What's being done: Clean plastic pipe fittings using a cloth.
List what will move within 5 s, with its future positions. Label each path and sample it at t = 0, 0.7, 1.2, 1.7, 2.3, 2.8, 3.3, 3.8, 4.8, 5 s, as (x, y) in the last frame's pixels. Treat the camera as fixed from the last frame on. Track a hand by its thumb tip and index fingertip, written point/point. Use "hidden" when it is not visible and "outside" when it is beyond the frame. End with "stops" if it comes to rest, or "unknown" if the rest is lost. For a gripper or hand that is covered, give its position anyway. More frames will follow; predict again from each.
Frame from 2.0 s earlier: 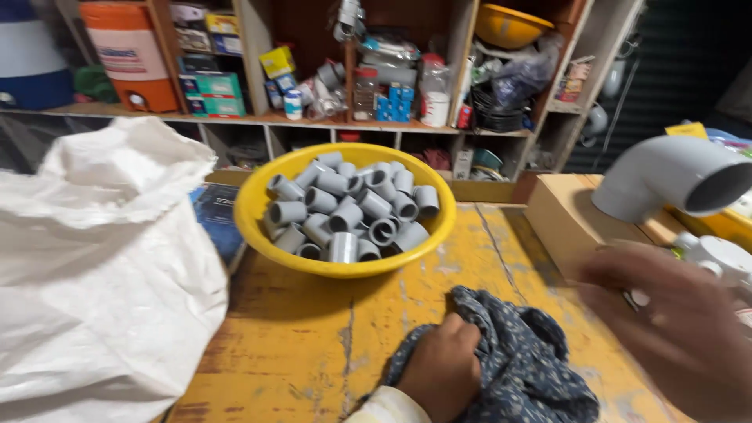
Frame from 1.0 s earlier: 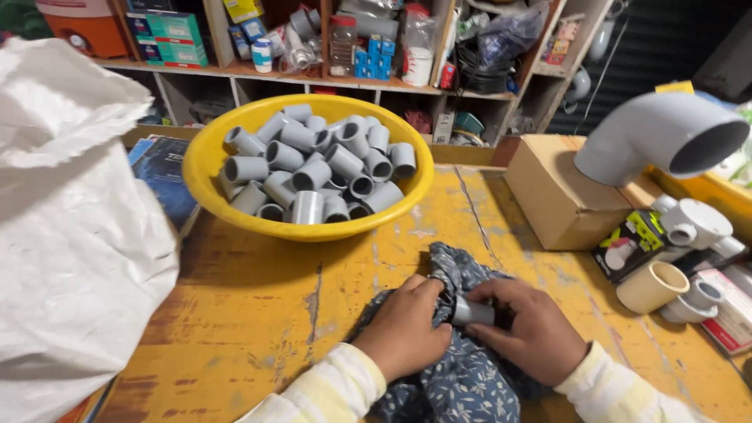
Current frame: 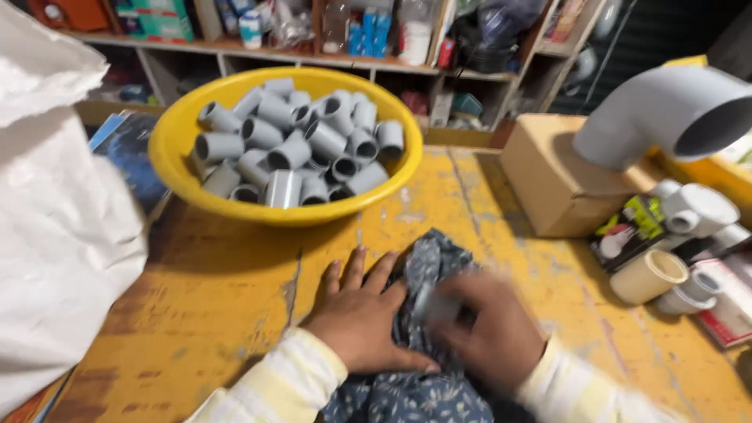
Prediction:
dark blue floral cloth: (421, 352) (423, 342) (428, 355) (428, 354) (430, 353) (444, 332) (446, 324) (447, 350) (432, 337) (433, 329)
short gray pipe coupling: (438, 305) (445, 308) (447, 308) (456, 306) (468, 282) (458, 323) (448, 328) (451, 308) (458, 288) (453, 280)
left hand: (433, 369)/(403, 278) (430, 367)/(401, 281) (432, 375)/(402, 282) (433, 372)/(406, 279) (442, 358)/(398, 269) (437, 397)/(420, 279) (431, 406)/(419, 281) (434, 401)/(416, 281) (416, 283)/(416, 281) (425, 287)/(441, 290)
right hand: (442, 315)/(450, 288) (440, 328)/(448, 294) (442, 329)/(434, 288) (439, 327)/(437, 299) (451, 302)/(451, 266) (454, 338)/(450, 298) (446, 344)/(442, 307) (454, 325)/(454, 279) (461, 306)/(457, 278) (461, 284)/(448, 271)

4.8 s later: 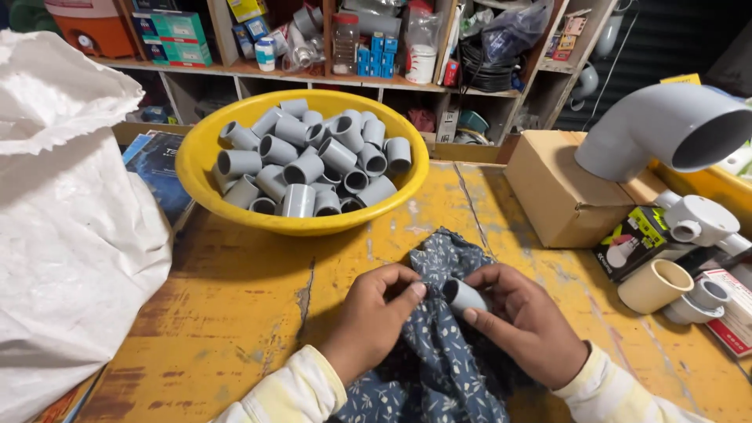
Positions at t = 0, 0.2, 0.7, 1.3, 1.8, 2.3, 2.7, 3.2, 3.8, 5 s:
dark blue floral cloth: (441, 347) (441, 338) (447, 343) (443, 329) (450, 337) (446, 349) (446, 361) (440, 371) (442, 366) (433, 375)
short gray pipe coupling: (465, 297) (460, 289) (453, 289) (511, 263) (466, 280) hidden hidden hidden hidden hidden
left hand: (423, 293)/(424, 291) (433, 297)/(448, 300) (439, 302)/(446, 296) (395, 266)/(408, 257) (423, 301)/(440, 284) (440, 292)/(454, 307) (431, 291)/(448, 297) (429, 286)/(447, 290) (418, 275)/(433, 269) (410, 279)/(422, 276)
right hand: (469, 315)/(464, 287) (468, 293)/(455, 281) (462, 304)/(455, 289) (498, 283)/(503, 247) (462, 300)/(471, 259) (459, 316)/(449, 278) (459, 322)/(448, 278) (458, 323)/(452, 276) (443, 288)/(439, 270) (438, 297)/(432, 264)

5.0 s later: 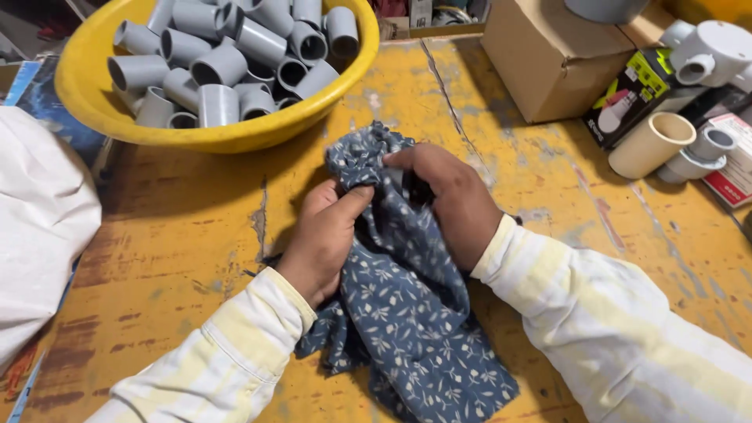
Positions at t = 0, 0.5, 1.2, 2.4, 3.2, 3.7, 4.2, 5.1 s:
dark blue floral cloth: (405, 282) (407, 292) (409, 245) (420, 258) (439, 236) (441, 253) (438, 253) (418, 247)
yellow basin of pipe fittings: (219, 59) (219, 59) (219, 59) (219, 59) (219, 59) (212, 78) (133, 96) (133, 96)
left hand: (369, 186)/(383, 181) (365, 188)/(382, 182) (370, 146)/(387, 148) (398, 161)/(410, 161) (413, 160)/(423, 160) (396, 147)/(415, 141) (390, 140)/(408, 133) (390, 160)/(407, 160)
right hand: (402, 201)/(391, 165) (401, 207)/(391, 189) (396, 167)/(389, 137) (426, 157)/(417, 166) (445, 88)/(454, 56) (327, 74)/(339, 69) (322, 64)/(345, 45) (439, 155)/(436, 169)

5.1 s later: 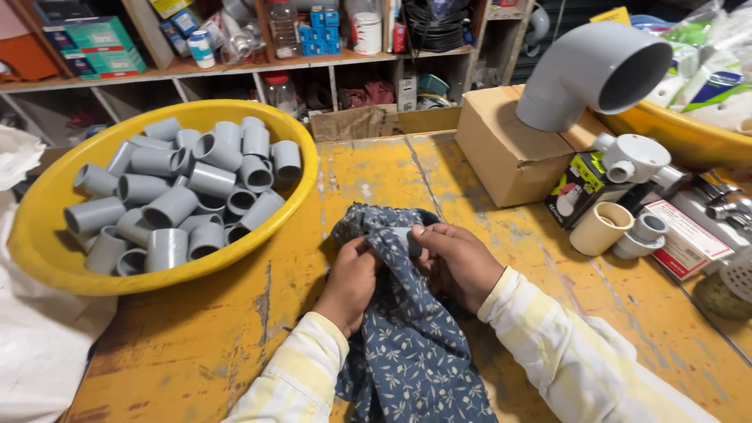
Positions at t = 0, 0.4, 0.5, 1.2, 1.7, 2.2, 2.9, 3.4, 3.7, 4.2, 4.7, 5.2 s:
dark blue floral cloth: (411, 323) (415, 329) (417, 324) (419, 326) (412, 318) (412, 320) (426, 319) (410, 314) (400, 295) (411, 313) (418, 325) (400, 332)
short gray pipe coupling: (408, 240) (410, 240) (410, 240) (415, 240) (413, 238) (417, 236) (407, 224) (406, 226) (404, 242) (401, 223) (415, 244) (403, 245)
left hand: (384, 245)/(399, 244) (394, 246)/(404, 251) (385, 246)/(397, 247) (391, 249)/(404, 243) (391, 239)/(406, 235) (380, 238)/(391, 230) (380, 246)/(408, 236) (366, 236)/(403, 227) (353, 230)/(391, 220) (355, 238)/(389, 228) (392, 246)/(410, 235) (382, 228)/(397, 247)
right hand: (426, 240)/(425, 250) (417, 257)/(419, 242) (421, 239)/(417, 239) (414, 255)/(417, 222) (418, 236)/(413, 244) (434, 224)/(422, 243) (410, 247)/(419, 221) (404, 254)/(407, 207) (399, 257)/(409, 222) (398, 268)/(410, 246) (408, 266)/(414, 228) (412, 276)/(416, 259)

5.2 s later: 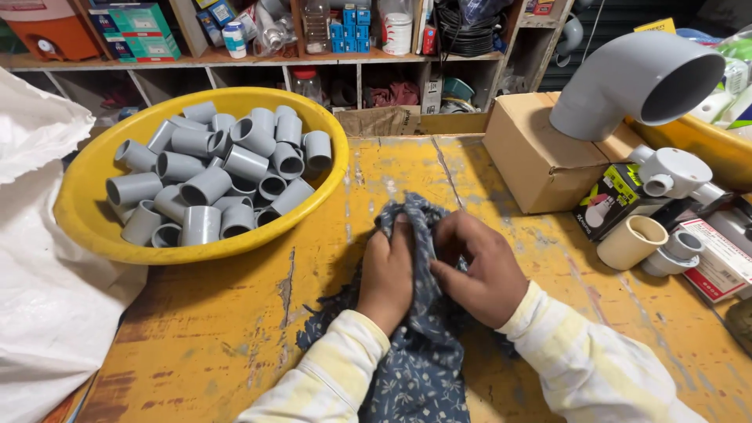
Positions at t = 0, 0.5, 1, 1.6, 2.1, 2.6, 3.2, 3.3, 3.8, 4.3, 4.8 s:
dark blue floral cloth: (417, 323) (416, 320) (431, 318) (421, 325) (432, 317) (453, 288) (422, 318) (435, 306) (438, 308) (437, 316) (426, 326)
short gray pipe coupling: (428, 237) (417, 238) (405, 239) (437, 249) hidden hidden hidden hidden hidden hidden hidden
short gray pipe coupling: (293, 196) (293, 196) (293, 196) (293, 196) (293, 196) (293, 196) (295, 172) (377, 169) hidden hidden hidden
left hand: (406, 219)/(418, 239) (403, 220)/(416, 236) (372, 215)/(408, 226) (376, 215)/(397, 220) (368, 216)/(382, 212) (378, 215)/(392, 217) (364, 222)/(404, 208) (370, 224)/(404, 215) (418, 225)/(426, 225) (421, 226)/(421, 268) (412, 222)/(421, 254)
right hand: (434, 268)/(440, 252) (441, 267)/(435, 248) (419, 259)/(433, 241) (439, 273)/(455, 256) unknown

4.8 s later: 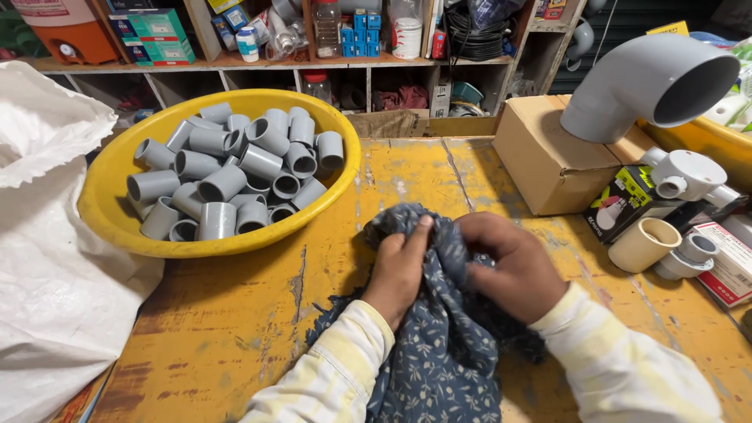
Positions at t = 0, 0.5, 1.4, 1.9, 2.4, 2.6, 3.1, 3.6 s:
dark blue floral cloth: (437, 323) (445, 324) (447, 321) (441, 321) (429, 340) (425, 335) (425, 332) (429, 308)
short gray pipe coupling: hidden hidden hidden (494, 229) (446, 290) (444, 289) (458, 269) (483, 259)
left hand: (424, 219)/(433, 251) (430, 220)/(443, 245) (446, 233)/(451, 237) (429, 226)/(438, 233) (413, 249)/(378, 255) (423, 272)/(385, 260) (451, 336)/(426, 251) (450, 341)/(425, 258)
right hand: (470, 265)/(462, 238) (472, 235)/(472, 217) (476, 245)/(476, 223) (493, 254)/(484, 226) (456, 307)/(443, 276) (455, 308)/(444, 274) (467, 285)/(456, 261) (505, 239)/(464, 240)

